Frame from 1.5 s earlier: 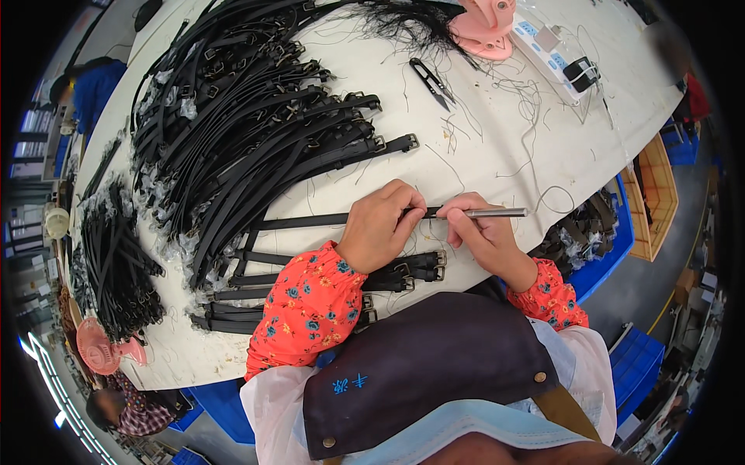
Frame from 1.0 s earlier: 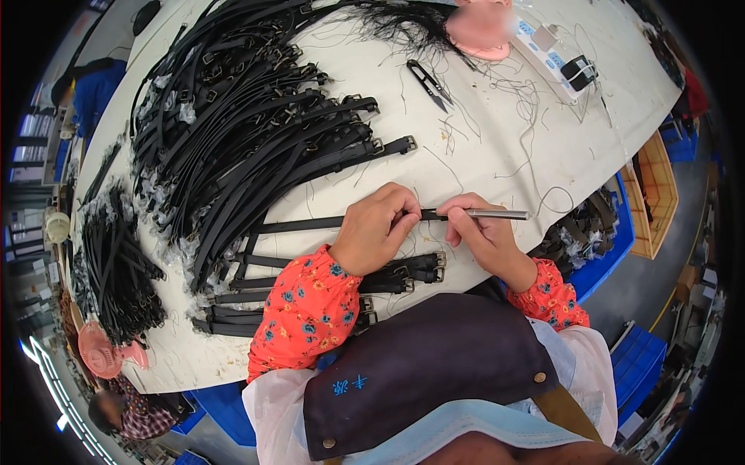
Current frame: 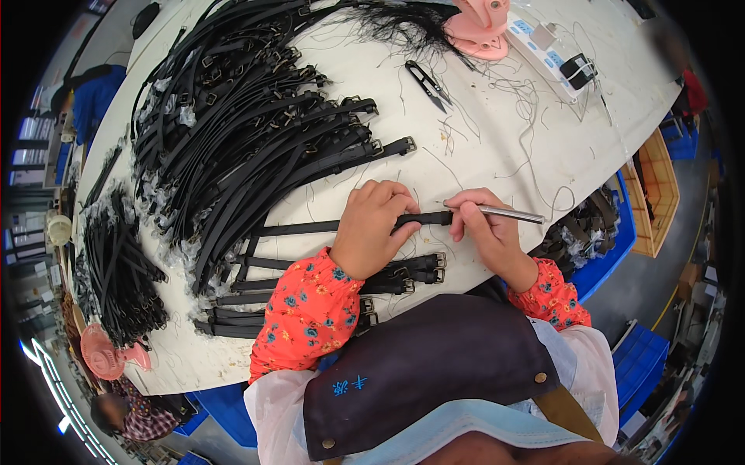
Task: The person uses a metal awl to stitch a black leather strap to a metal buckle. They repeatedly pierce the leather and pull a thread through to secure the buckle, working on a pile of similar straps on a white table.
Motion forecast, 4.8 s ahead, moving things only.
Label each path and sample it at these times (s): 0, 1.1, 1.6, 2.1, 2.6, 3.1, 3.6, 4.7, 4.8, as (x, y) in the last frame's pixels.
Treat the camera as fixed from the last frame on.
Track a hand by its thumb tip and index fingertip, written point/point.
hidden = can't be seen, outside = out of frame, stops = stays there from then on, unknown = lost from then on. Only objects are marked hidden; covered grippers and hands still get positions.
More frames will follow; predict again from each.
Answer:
corded metal awl: (496, 210) (489, 217) (486, 219) (488, 218) (483, 220) (486, 220) (493, 220) (487, 216) (487, 216)
black leather strap with buckle: (336, 226) (342, 218) (342, 219) (342, 220) (342, 220) (342, 220) (361, 222) (335, 221) (335, 221)
left hand: (408, 219)/(410, 209) (414, 218)/(415, 213) (415, 217)/(413, 213) (410, 205)/(409, 192) (416, 208)/(415, 205) (409, 199)/(407, 198) (356, 176)/(349, 162) unknown
right hand: (463, 208)/(450, 204) (456, 215)/(442, 218) (451, 218)/(439, 217) (453, 218)/(440, 216) (449, 218)/(437, 213) (449, 218)/(437, 213) (459, 213)/(444, 207) (452, 216)/(442, 219) (452, 216)/(443, 218)

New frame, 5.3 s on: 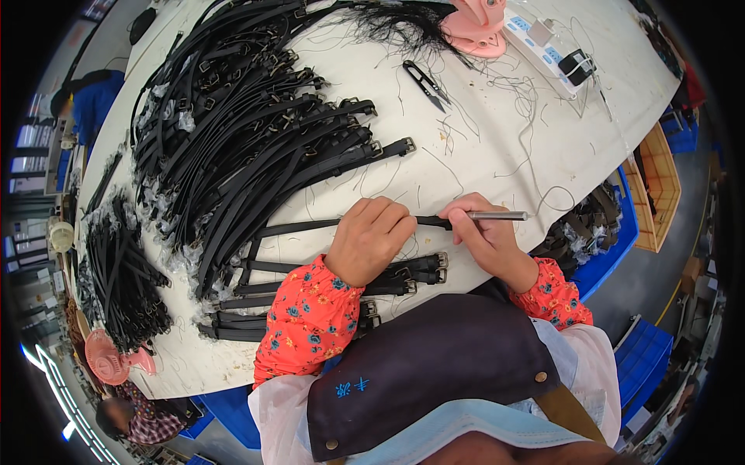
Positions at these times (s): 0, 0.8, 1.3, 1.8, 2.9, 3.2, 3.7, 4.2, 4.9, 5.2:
corded metal awl: (485, 215) (485, 215) (485, 216) (492, 223) (499, 216) (484, 222) (475, 203) (467, 203) (456, 209) (456, 209)
black leather strap with buckle: (335, 222) (336, 223) (336, 222) (336, 222) (352, 248) stops
black leather strap with buckle: hidden hidden hidden hidden (290, 195) (321, 221) stops
left hand: (399, 228)/(409, 222) (400, 228)/(409, 222) (400, 228)/(409, 222) (399, 228)/(409, 221) (342, 192)/(345, 177) (388, 230)/(395, 213) (394, 230)/(399, 214) (396, 221)/(395, 216) stops
right hand: (452, 215)/(444, 217) (451, 215)/(444, 219) (452, 217)/(444, 219) (453, 222)/(444, 225) (471, 204)/(456, 197) (456, 213)/(441, 203) (448, 196)/(428, 190) (433, 208)/(424, 219) (422, 216)/(418, 221) (423, 216)/(419, 221)

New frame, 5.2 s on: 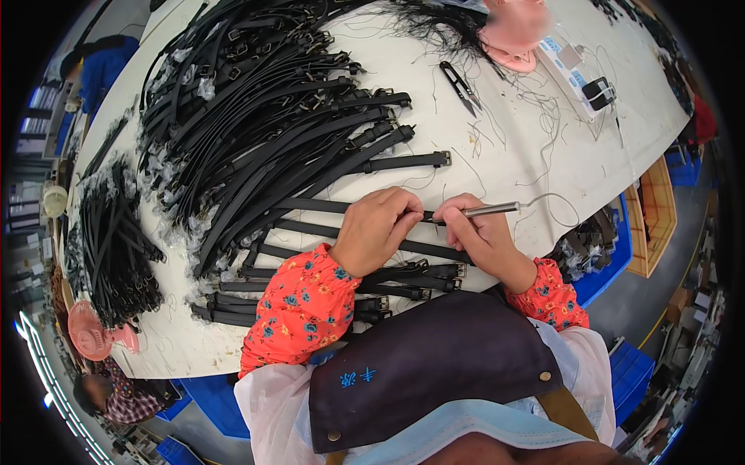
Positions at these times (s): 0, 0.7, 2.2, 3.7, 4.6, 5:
right hand: (445, 213)/(439, 218) (447, 211)/(440, 215) (463, 207)/(446, 198) (454, 209)/(439, 213) (449, 213)/(436, 216) (448, 213)/(436, 214)

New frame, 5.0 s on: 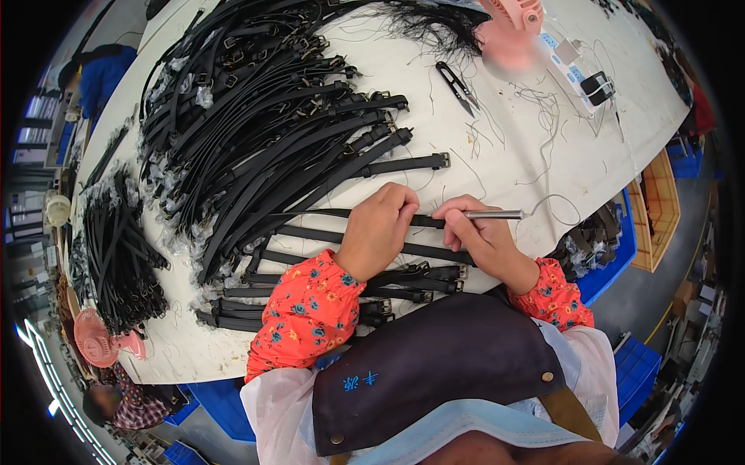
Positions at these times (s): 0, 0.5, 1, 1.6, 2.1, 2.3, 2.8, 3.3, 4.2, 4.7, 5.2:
corded metal awl: (480, 214) (466, 188) (463, 219) (490, 207) (484, 209) (484, 210) (481, 210) (479, 212) (495, 211) (494, 212) (496, 202)
black leather strap with buckle: (343, 213) (333, 248) (334, 240) stops
black leather strap with buckle: (353, 173) (353, 172) (342, 199) (346, 202) (345, 202) (345, 202) (345, 202) (346, 202) (337, 217) (341, 215) (345, 216)
left hand: (411, 208)/(409, 202) (419, 254)/(414, 245) (411, 217)/(415, 204) (413, 210)/(414, 204) (413, 208)/(413, 203) (414, 208)/(415, 203) (417, 203)/(416, 198) (416, 203)/(415, 198) (409, 214)/(411, 205) (422, 217)/(427, 200) (421, 206)/(421, 202)
right hand: (448, 215)/(436, 216) (447, 184)/(442, 164) (447, 215)/(440, 199) (460, 206)/(443, 206) (455, 209)/(440, 209) (454, 211)/(439, 210) (453, 209)/(437, 206) (450, 211)/(436, 207) (470, 202)/(454, 187) (469, 203)/(453, 187) (472, 196)/(450, 199)

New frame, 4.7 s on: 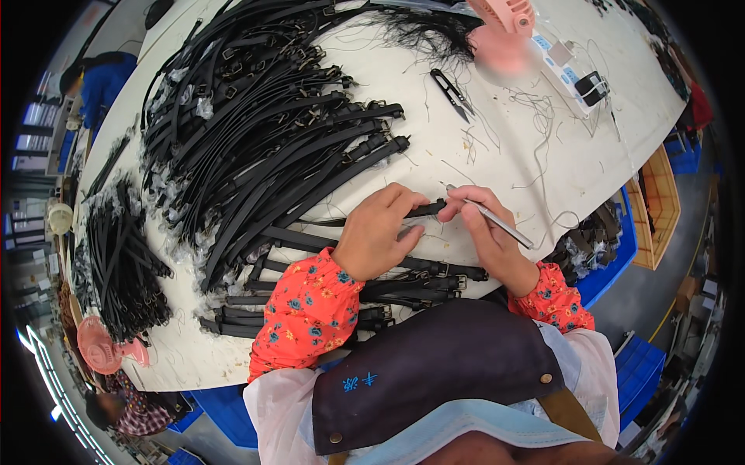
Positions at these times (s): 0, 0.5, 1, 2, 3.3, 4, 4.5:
corded metal awl: (491, 216) (493, 206) (482, 210) (479, 213) (474, 215) (455, 238) (475, 216)
black leather strap with buckle: (341, 222) (345, 223) (344, 223) (342, 224) (328, 235) stops
black leather strap with buckle: (319, 195) (319, 195) (319, 195) (319, 195) (336, 237) stops
left hand: (421, 223)/(425, 206) (419, 212)/(419, 208) (419, 210)/(417, 206) (415, 214)/(412, 211) (408, 225)/(405, 213) (412, 231)/(409, 216) (418, 227)/(416, 205)
right hand: (466, 208)/(450, 193) (469, 202)/(448, 205) (455, 210)/(439, 215) (452, 213)/(437, 213) (455, 208)/(445, 188) (438, 234)/(426, 213) (460, 209)/(456, 187)

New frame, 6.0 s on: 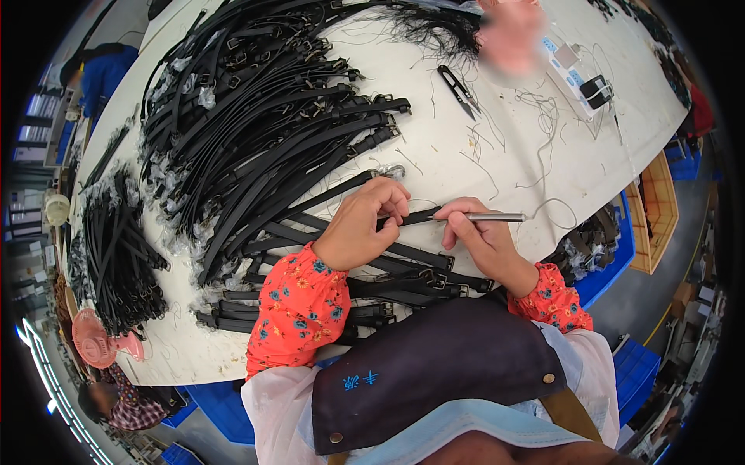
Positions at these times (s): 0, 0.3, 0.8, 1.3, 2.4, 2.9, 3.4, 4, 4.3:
black leather strap with buckle: (326, 238) (333, 236) (332, 235) (331, 233) (335, 232) (334, 232) (332, 232) (344, 238) (350, 241)
left hand: (402, 222)/(404, 209) (412, 218)/(413, 207) (411, 217)/(410, 211) (406, 219)/(408, 212) (412, 217)/(413, 212) (411, 212)/(409, 208) (408, 211)/(407, 207) (393, 235)/(398, 215) (355, 193)/(357, 184)
right hand: (452, 218)/(439, 218) (451, 217)/(437, 216) (450, 218)/(436, 215) (467, 211)/(451, 197) (453, 218)/(438, 217) stops

